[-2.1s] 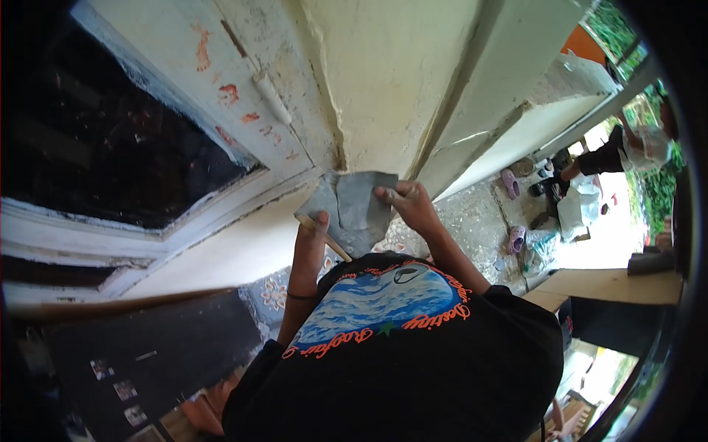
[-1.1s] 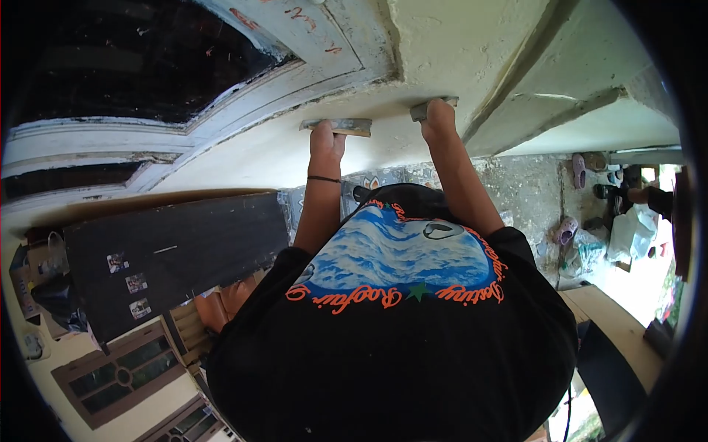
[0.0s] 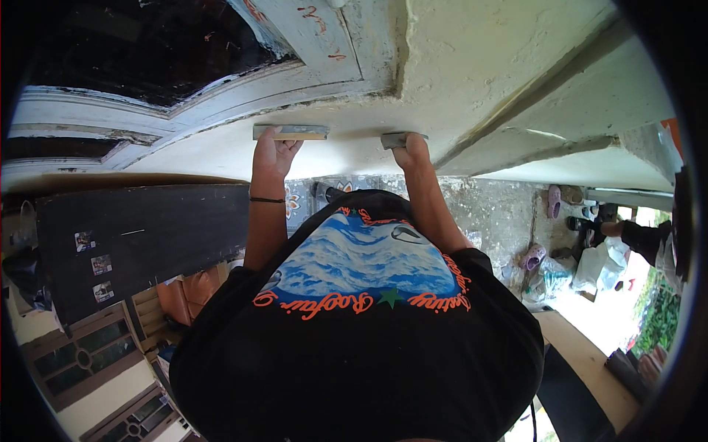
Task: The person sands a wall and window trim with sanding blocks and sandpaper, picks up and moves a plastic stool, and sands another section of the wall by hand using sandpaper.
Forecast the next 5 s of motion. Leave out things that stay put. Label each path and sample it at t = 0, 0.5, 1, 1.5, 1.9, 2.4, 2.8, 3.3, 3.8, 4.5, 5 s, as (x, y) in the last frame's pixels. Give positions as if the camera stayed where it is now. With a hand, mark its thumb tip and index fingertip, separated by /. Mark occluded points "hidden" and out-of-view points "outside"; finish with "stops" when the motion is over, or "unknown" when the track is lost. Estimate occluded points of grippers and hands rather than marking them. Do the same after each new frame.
large folded sandpaper sheet: (291, 133) (284, 138) (292, 138) (294, 146) (286, 149) (273, 157) (276, 146) (273, 140) (252, 150) (242, 147) (240, 147)
small folded sandpaper piece: (400, 139) (394, 135) (389, 136) (380, 135) (375, 143) (368, 134) (375, 143) (375, 132) (348, 134) (328, 134) (324, 142)
left hand: (279, 126)/(286, 120) (277, 129)/(279, 126) (288, 132)/(287, 130) (288, 135)/(289, 132) (279, 143)/(281, 141) (265, 153)/(267, 149) (267, 140)/(270, 136) (261, 138)/(265, 133) (239, 147)/(244, 142) (230, 144)/(235, 140) (236, 140)/(242, 136)
right hand: (410, 121)/(405, 111) (396, 127)/(398, 109) (390, 124)/(387, 108) (382, 128)/(381, 112) (380, 129)/(376, 118) (373, 126)/(369, 115) (379, 132)/(375, 119) (375, 129)/(369, 114) (352, 126)/(347, 118) (329, 129)/(324, 118) (325, 136)/(322, 123)

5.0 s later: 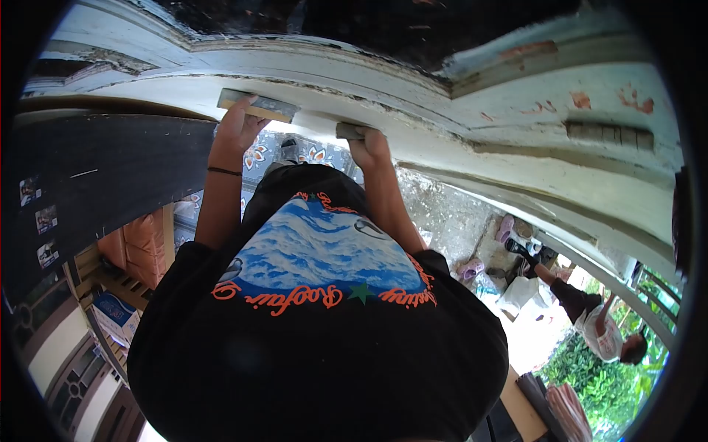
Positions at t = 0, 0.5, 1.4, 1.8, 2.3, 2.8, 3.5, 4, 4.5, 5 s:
large folded sandpaper sheet: (258, 106) (258, 104) (285, 115) (286, 114) (282, 114) (332, 119) (375, 137) (385, 140) (394, 144) (393, 145)
small folded sandpaper piece: (355, 131) (337, 127) (330, 124) (335, 124) (334, 124) (386, 140) (417, 156) (434, 159) (448, 162) (446, 155)
left hand: (256, 96)/(262, 91) (256, 95)/(264, 91) (288, 112)/(291, 103) (295, 108)/(298, 93) (286, 110)/(292, 99) (342, 121)/(348, 109) (384, 145)/(392, 134) (392, 136)/(399, 132) (399, 148)/(403, 143) (396, 152)/(401, 147)
right hand: (360, 126)/(360, 110) (344, 120)/(342, 106) (339, 119)/(337, 106) (346, 119)/(342, 99) (347, 121)/(345, 104) (397, 136)/(395, 118) (430, 152)/(430, 133) (438, 161)/(437, 153) (452, 160)/(454, 159) (447, 155)/(449, 150)

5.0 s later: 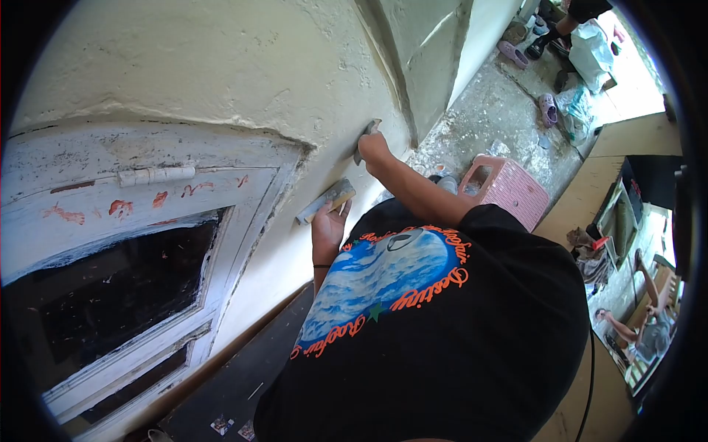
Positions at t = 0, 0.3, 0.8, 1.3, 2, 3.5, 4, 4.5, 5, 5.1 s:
large folded sandpaper sheet: (325, 201) (326, 201) (307, 222) (313, 221) hidden (315, 221) (311, 220) (307, 228) stops
small folded sandpaper piece: (366, 139) (370, 136) (381, 136) (381, 135) (375, 123) (378, 131) (372, 136) (362, 144) stops
left hand: (331, 202)/(333, 192) (332, 201)/(331, 189) (305, 221)/(306, 210) (314, 219)/(313, 209) unknown
right hand: (363, 140)/(364, 133) (367, 134)/(366, 129) (378, 134)/(374, 128) (380, 132)/(376, 131) (372, 125)/(373, 118) (373, 131)/(371, 128) (368, 132)/(360, 128) (360, 134)/(352, 130) stops

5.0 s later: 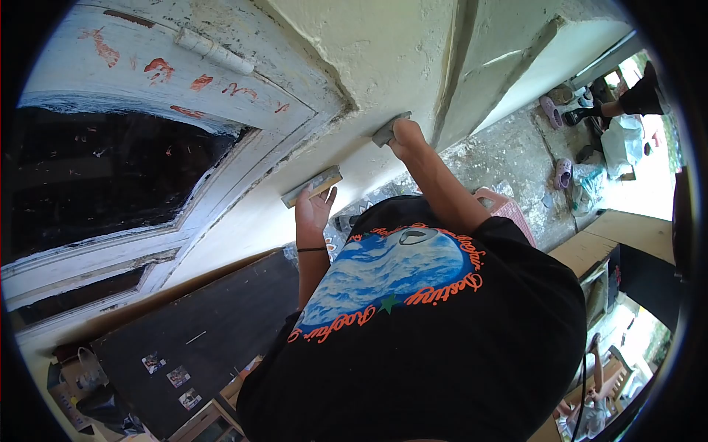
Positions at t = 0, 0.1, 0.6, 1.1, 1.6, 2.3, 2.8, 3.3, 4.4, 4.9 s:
large folded sandpaper sheet: (312, 187) (313, 187) (313, 185) (312, 188) (310, 191) (312, 198) (308, 210) (308, 205) (305, 185) (263, 215)
small folded sandpaper piece: (389, 129) (393, 132) (385, 133) (382, 137) (372, 141) (361, 151) (344, 162) (402, 138) (394, 129) (367, 150)
left hand: (311, 184)/(318, 176) (312, 186)/(319, 178) (313, 182)/(321, 175) (312, 184)/(318, 177) (310, 189)/(318, 182) (311, 196)/(319, 190) (307, 208)/(314, 202) (309, 204)/(314, 199) (303, 178)/(309, 169) (260, 210)/(255, 199)
right hand: (391, 116)/(382, 108) (395, 118)/(385, 110) (388, 118)/(377, 114) (385, 119)/(375, 115) (375, 123)/(365, 120) (363, 137)/(354, 132) (346, 151)/(336, 146) (399, 133)/(397, 127) (397, 118)/(391, 110) (364, 145)/(358, 134)

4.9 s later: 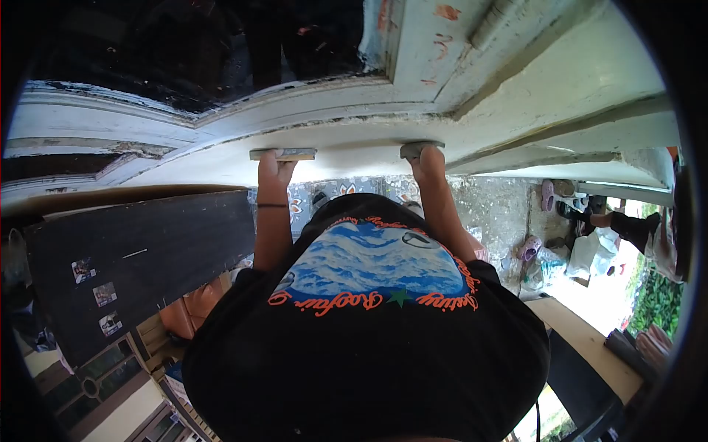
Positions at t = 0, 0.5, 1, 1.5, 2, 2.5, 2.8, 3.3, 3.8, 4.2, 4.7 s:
large folded sandpaper sheet: (283, 155) (232, 170) (248, 162) (305, 152) (376, 148) (393, 151) (390, 146) (399, 144) (450, 138) (468, 144) (486, 137)
small folded sandpaper piece: (419, 149) (376, 149) (353, 150) (371, 147) (424, 148) (436, 151) (444, 148) (485, 143) (557, 123) (550, 116) (552, 111)
left hand: (283, 148)/(282, 134) (228, 168)/(227, 152) (247, 158)/(252, 145) (302, 150)/(308, 137) (383, 144)/(392, 134) (396, 149)/(400, 138) (390, 144)/(397, 131) (401, 143)/(406, 132) (454, 158)/(452, 148) (462, 168)/(467, 144) (499, 152)/(477, 108)
right hand: (421, 144)/(419, 130) (378, 144)/(374, 133) (359, 134)/(352, 131) (377, 137)/(367, 128) (427, 142)/(423, 130) (446, 141)/(440, 131) (449, 145)/(442, 129) (485, 148)/(495, 136) (536, 133)/(567, 119) (525, 125)/(561, 114) (526, 127)/(558, 112)

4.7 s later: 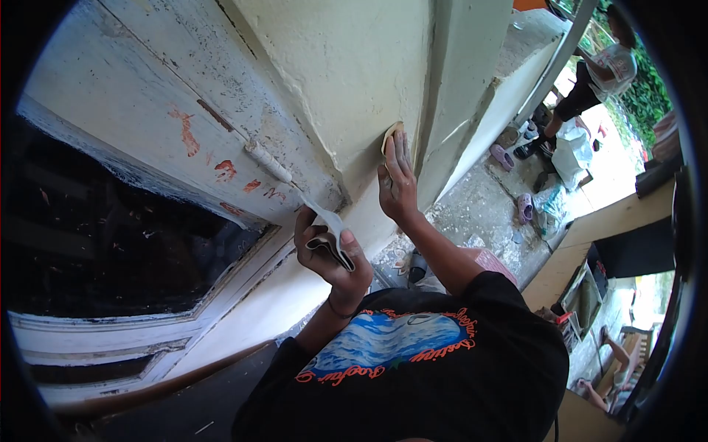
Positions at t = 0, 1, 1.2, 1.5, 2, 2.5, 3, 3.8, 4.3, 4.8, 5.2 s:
large folded sandpaper sheet: (327, 232) (343, 120) (343, 121) (342, 122) (344, 119) (353, 86) (376, 47) (378, 104) (383, 112) (388, 120) (388, 117)
small folded sandpaper piece: (391, 140) (396, 90) (400, 98) (397, 104) (407, 151) (406, 164) (402, 177) (405, 171) (406, 185) (397, 197) (400, 196)
left hand: (345, 231)/(307, 224) (365, 125)/(324, 116) (364, 126)/(326, 117) (363, 128)/(328, 117) (368, 126)/(331, 115) (366, 115)/(350, 70) (374, 82)/(400, 40) (382, 123)/(418, 91) unknown
right hand: (386, 170)/(392, 139) (395, 118)/(396, 77) (397, 128)/(399, 89) (392, 132)/(395, 91) (406, 171)/(405, 139) (408, 185)/(406, 155) (406, 192)/(405, 166) (398, 191)/(409, 165) (399, 196)/(414, 173) (392, 205)/(406, 188) (394, 207)/(409, 188)

